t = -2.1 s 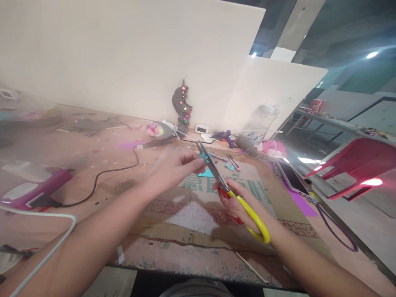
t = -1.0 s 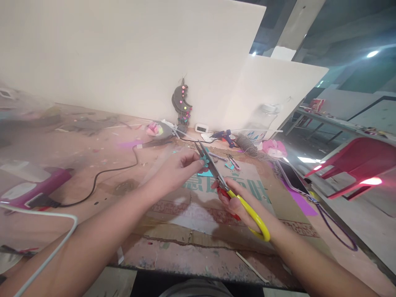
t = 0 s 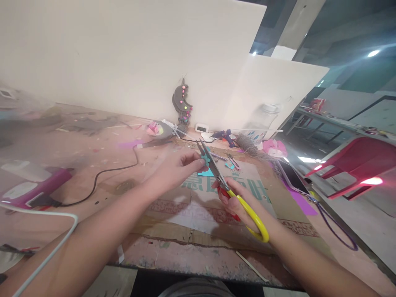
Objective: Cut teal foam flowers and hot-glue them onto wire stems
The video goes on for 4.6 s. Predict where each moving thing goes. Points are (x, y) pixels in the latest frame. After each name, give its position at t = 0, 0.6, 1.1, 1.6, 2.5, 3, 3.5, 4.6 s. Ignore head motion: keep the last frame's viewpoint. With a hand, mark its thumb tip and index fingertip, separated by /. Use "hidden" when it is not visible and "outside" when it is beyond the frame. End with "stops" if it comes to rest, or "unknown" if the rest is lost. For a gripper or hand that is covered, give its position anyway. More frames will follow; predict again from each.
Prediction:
yellow and red handled scissors: (230, 191) (231, 191) (230, 192) (230, 192) (230, 192) (230, 192) (230, 192) (241, 164)
small teal foam flower: (205, 159) (203, 158) (202, 157) (202, 158) (205, 156) (205, 156) (206, 157) (183, 159)
left hand: (205, 161)/(202, 170) (202, 159)/(197, 168) (200, 159)/(197, 167) (202, 160)/(196, 168) (206, 156)/(201, 169) (205, 157)/(202, 169) (205, 158)/(204, 169) (183, 157)/(179, 160)
right hand: (231, 199)/(214, 191) (227, 198)/(217, 190) (231, 198)/(214, 189) (228, 201)/(215, 191) (232, 199)/(213, 189) (231, 199)/(214, 189) (229, 197)/(214, 190) (234, 166)/(233, 168)

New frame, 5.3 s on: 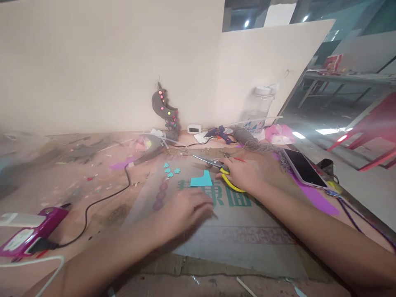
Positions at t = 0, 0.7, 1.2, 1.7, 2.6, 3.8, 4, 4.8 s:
yellow and red handled scissors: (222, 170) (227, 163) (229, 164) (254, 122) (278, 152) (264, 117) (262, 132) (232, 170)
L-shaped teal foam sheet: (202, 180) (204, 178) (205, 179) (233, 136) (259, 162) (232, 127) (221, 112) (208, 139)
teal foam offcut with hole: (196, 197) (196, 197) hidden hidden outside hidden hidden hidden
left hand: (212, 210)/(216, 209) (196, 185)/(196, 179) (197, 181)/(196, 182) (225, 145)/(225, 155) (276, 281)/(301, 292) (221, 132)/(213, 147) (206, 122)/(202, 137) (205, 147)/(203, 156)
right hand: (218, 174)/(221, 162) (221, 166)/(224, 157) (224, 165)/(226, 157) (236, 133)/(237, 118) (256, 160)/(268, 153) (244, 125)/(242, 118) (252, 138)/(238, 131) (226, 167)/(221, 176)

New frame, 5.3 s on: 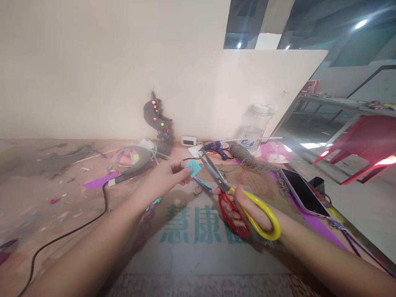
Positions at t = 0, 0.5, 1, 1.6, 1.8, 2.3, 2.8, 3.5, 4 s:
yellow and red handled scissors: (231, 192) (233, 203) (232, 206) stops
small teal foam square: (193, 168) (198, 166) (199, 168) (200, 169) (201, 169) (203, 170) (202, 171) (198, 175) (199, 174)
left hand: (195, 170)/(190, 178) (200, 166)/(198, 177) (202, 168)/(202, 178) (204, 169)/(202, 181) (204, 169)/(203, 180) (207, 170)/(206, 179) (206, 172)/(205, 180) (200, 176)/(197, 187) (199, 175)/(197, 186)
right hand: (234, 187)/(218, 198) (235, 214)/(215, 199) (231, 220)/(216, 206) (232, 217)/(215, 206) (234, 217)/(217, 207) (233, 216)/(221, 210) (233, 216)/(218, 206) (230, 223)/(216, 209) (230, 223)/(219, 208)

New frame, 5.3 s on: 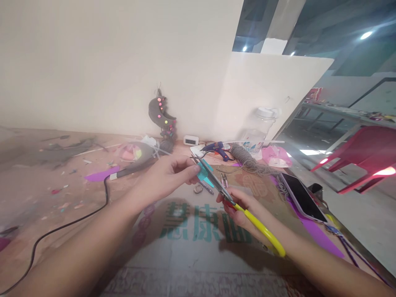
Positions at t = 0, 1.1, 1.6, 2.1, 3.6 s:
left hand: (200, 167)/(197, 179) (211, 171)/(205, 182) (211, 172)/(203, 182) (206, 170)/(201, 180) (207, 166)/(203, 173)

